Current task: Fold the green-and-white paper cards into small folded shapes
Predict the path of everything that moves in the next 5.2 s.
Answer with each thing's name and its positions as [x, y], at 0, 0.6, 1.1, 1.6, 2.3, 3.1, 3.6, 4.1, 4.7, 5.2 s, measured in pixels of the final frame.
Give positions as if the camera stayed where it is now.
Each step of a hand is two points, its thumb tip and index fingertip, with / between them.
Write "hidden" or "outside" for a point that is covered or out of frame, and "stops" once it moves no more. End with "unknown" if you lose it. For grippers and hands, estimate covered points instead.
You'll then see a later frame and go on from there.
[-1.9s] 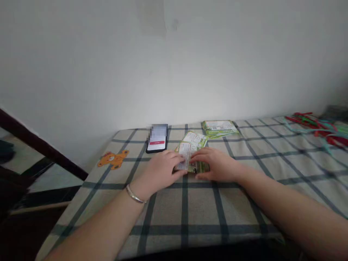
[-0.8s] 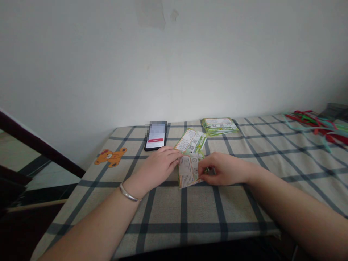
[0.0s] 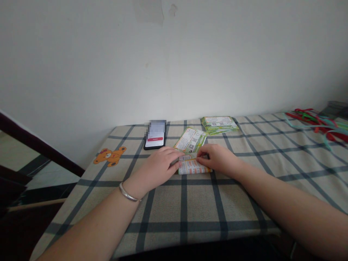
green-and-white printed paper card: [193, 165] [194, 164] [194, 164] [193, 165] [193, 165] [193, 167] [193, 167] [190, 160] stops
left hand: [182, 163]/[187, 156] [182, 164]/[187, 159] [181, 163]/[183, 153] [179, 164]/[178, 154] [182, 166]/[178, 155] [181, 165]/[180, 158] [181, 159]/[182, 157] [178, 155]/[178, 152] [177, 151]/[178, 148] [177, 152]/[177, 148]
right hand: [199, 159]/[199, 161] [198, 155]/[200, 155] [196, 161]/[202, 155] [195, 161]/[197, 153] [195, 162]/[197, 154] [194, 162]/[199, 159] [195, 160]/[198, 160] [196, 154]/[198, 148] [196, 151]/[200, 145] [196, 151]/[200, 145]

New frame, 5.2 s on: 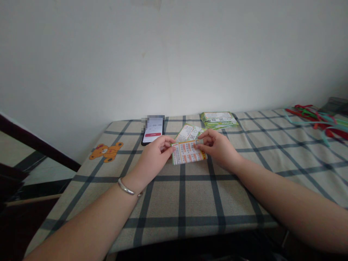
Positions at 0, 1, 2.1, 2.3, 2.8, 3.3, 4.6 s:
left hand: [176, 148]/[175, 144] [174, 151]/[176, 149] [174, 152]/[176, 149] [175, 153]/[178, 154] [178, 155]/[178, 157] [179, 159]/[179, 158] [179, 164]/[177, 156]
right hand: [195, 146]/[199, 141] [197, 150]/[197, 148] [197, 150]/[196, 149] [197, 151]/[195, 150] [198, 151]/[195, 151] [197, 151]/[195, 150] [189, 169]/[182, 168]

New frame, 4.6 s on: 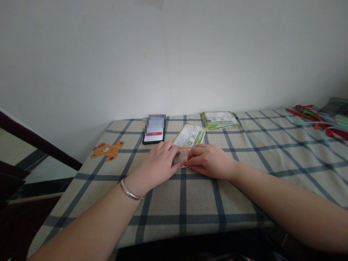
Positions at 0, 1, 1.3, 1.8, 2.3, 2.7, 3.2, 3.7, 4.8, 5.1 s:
left hand: [180, 163]/[178, 155] [181, 165]/[178, 154] [177, 166]/[177, 154] [176, 166]/[174, 156] [174, 166]/[174, 156] [174, 167]/[174, 157] [174, 167]/[173, 157] [175, 165]/[176, 146] [179, 164]/[179, 149] [180, 163]/[179, 149]
right hand: [190, 168]/[183, 167] [193, 168]/[187, 170] [194, 168]/[191, 170] [196, 167]/[193, 170] [201, 167]/[200, 171] [204, 167]/[202, 171] [210, 165]/[208, 170] [201, 156]/[196, 153] [193, 165]/[191, 147] [193, 165]/[192, 147]

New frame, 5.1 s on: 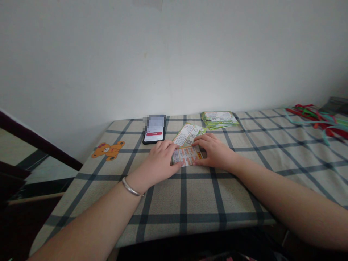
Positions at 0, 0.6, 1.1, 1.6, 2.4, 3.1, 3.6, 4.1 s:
green-and-white printed paper card: [188, 156] [187, 155] [189, 161] [189, 163] [187, 146] [187, 148] [188, 149] [188, 151]
left hand: [180, 162]/[179, 149] [182, 162]/[175, 151] [182, 160]/[179, 150] [186, 170]/[179, 158] [177, 148]/[172, 137] [177, 146]/[176, 146] [176, 147]/[179, 138] [178, 144]/[180, 140]
right hand: [193, 165]/[192, 147] [193, 163]/[192, 145] [195, 154]/[192, 149] [195, 163]/[193, 150] [199, 141]/[202, 144] [197, 143]/[201, 138] [197, 142]/[195, 132] [196, 141]/[196, 136]

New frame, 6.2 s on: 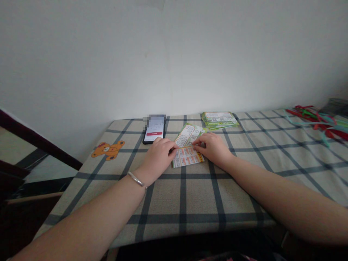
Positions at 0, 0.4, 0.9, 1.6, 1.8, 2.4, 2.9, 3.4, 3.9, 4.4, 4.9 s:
left hand: [176, 149]/[178, 150] [175, 149]/[180, 148] [182, 156]/[181, 153] [183, 166]/[181, 154] [182, 166]/[182, 153] [176, 167]/[182, 153] [176, 168]/[182, 155] [177, 167]/[183, 155] [176, 164]/[183, 155] [175, 165]/[184, 155] [175, 160]/[182, 162]
right hand: [195, 147]/[193, 146] [194, 147]/[191, 145] [190, 156]/[189, 150] [191, 164]/[190, 150] [193, 164]/[190, 150] [199, 163]/[194, 149] [202, 163]/[194, 149] [202, 164]/[193, 149] [205, 161]/[197, 159] [201, 158]/[197, 159] [198, 161]/[195, 162]

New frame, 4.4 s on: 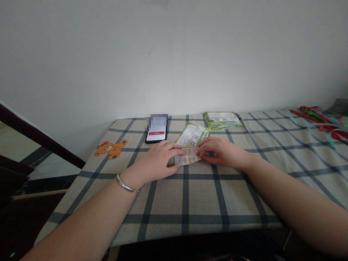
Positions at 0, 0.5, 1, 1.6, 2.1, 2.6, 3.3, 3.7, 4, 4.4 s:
left hand: [177, 165]/[186, 154] [178, 160]/[185, 162] [175, 157]/[180, 158] [178, 160]/[181, 156] [175, 153]/[181, 150] [179, 155]/[186, 144] [185, 152]/[186, 150] [189, 152]/[188, 149] [187, 153]/[186, 152] [184, 150]/[182, 150]
right hand: [204, 158]/[200, 159] [201, 161]/[198, 162] [205, 161]/[197, 163] [202, 156]/[199, 157] [201, 157]/[198, 158] [198, 159]/[192, 158] [195, 154]/[191, 153] [194, 151]/[193, 151] [193, 151]/[192, 150] [195, 149]/[195, 142]

